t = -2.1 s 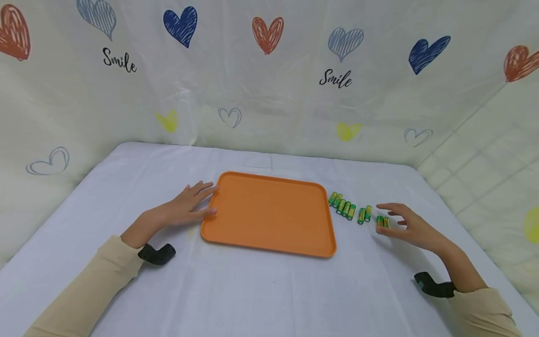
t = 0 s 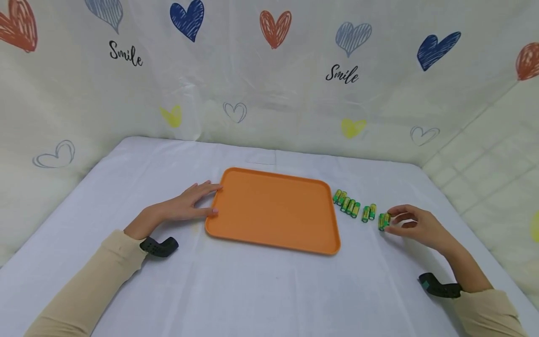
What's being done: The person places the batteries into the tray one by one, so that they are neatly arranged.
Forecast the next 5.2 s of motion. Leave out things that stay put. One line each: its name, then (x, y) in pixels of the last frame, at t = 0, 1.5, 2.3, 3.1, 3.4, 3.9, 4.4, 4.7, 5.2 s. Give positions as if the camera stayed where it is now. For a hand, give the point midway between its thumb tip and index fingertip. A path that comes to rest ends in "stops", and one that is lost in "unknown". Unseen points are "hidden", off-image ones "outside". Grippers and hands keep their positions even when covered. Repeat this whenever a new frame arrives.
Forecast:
green and yellow battery: (387, 221) (356, 214) (337, 210) (313, 206) (307, 202) (296, 198) (289, 196) (285, 192) (273, 192)
right hand: (397, 222) (365, 216) (346, 213) (323, 209) (318, 206) (306, 200) (299, 198) (294, 194) (283, 194)

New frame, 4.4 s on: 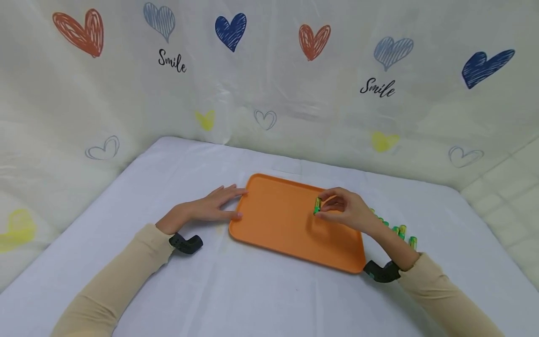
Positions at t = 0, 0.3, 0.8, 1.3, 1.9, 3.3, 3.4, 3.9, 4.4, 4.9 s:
green and yellow battery: (318, 206) (313, 201) (301, 201) (293, 200) (281, 197) (253, 197) (252, 197) (247, 200) stops
right hand: (327, 209) (323, 204) (311, 203) (302, 202) (289, 199) (261, 197) (259, 197) stops

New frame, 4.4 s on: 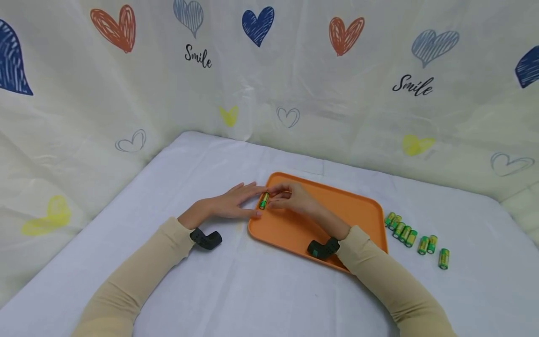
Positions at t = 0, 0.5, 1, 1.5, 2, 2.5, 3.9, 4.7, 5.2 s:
right hand: (276, 199) (277, 197) (281, 197) (288, 195) (298, 195) (311, 200) (381, 208) (425, 222) (447, 231)

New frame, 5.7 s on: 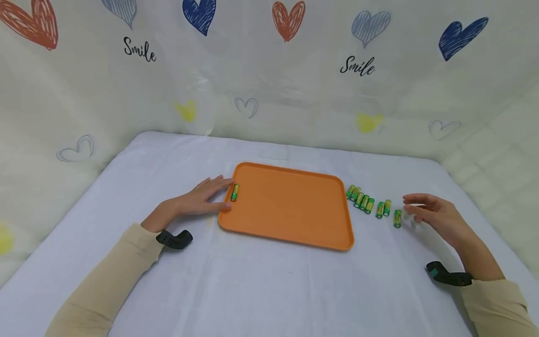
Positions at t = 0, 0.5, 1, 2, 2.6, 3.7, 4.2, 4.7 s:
green and yellow battery: (398, 218) (398, 218) (397, 219) (396, 219) (391, 216) (370, 204) (356, 197) (348, 192)
right hand: (413, 205) (407, 217) (406, 220) (405, 219) (399, 216) (378, 203) (365, 197) (355, 192)

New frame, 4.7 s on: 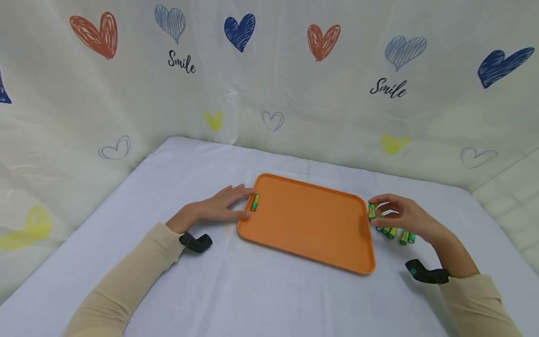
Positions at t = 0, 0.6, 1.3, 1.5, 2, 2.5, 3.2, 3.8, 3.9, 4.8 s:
green and yellow battery: (372, 212) (359, 200) (342, 190) (335, 189) (318, 186) (304, 184) (284, 188) (270, 196) (268, 197) (257, 202)
right hand: (379, 213) (366, 202) (350, 192) (343, 191) (325, 188) (310, 185) (291, 188) (277, 197) (274, 198) (268, 200)

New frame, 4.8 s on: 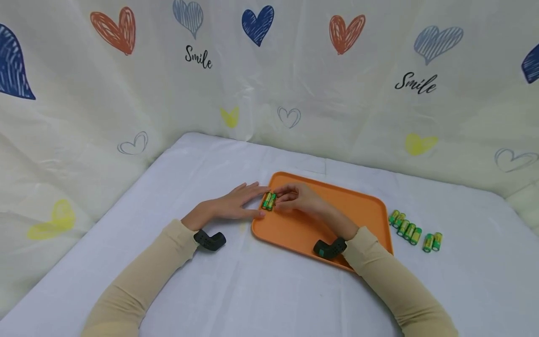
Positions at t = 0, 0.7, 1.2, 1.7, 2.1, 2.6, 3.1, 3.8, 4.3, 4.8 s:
right hand: (283, 200) (286, 195) (294, 194) (308, 191) (320, 187) (337, 189) (357, 191) (394, 195) (423, 208) (448, 219)

